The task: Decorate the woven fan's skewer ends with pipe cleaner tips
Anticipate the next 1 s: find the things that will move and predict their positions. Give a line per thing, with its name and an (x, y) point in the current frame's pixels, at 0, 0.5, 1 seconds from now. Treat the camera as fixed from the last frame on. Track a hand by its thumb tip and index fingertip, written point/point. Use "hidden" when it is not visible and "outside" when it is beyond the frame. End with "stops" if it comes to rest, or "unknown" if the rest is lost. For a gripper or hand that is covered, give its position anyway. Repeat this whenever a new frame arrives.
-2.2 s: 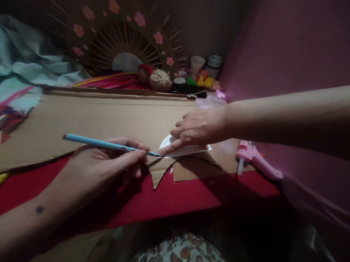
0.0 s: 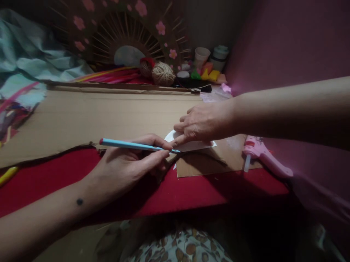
light blue pen: (140, 147) (109, 143) (70, 112)
left hand: (170, 154)/(171, 153) (145, 152)/(145, 154) (121, 122)/(124, 139)
right hand: (195, 136)/(191, 137) (198, 137)/(183, 137) (197, 137)/(167, 147)

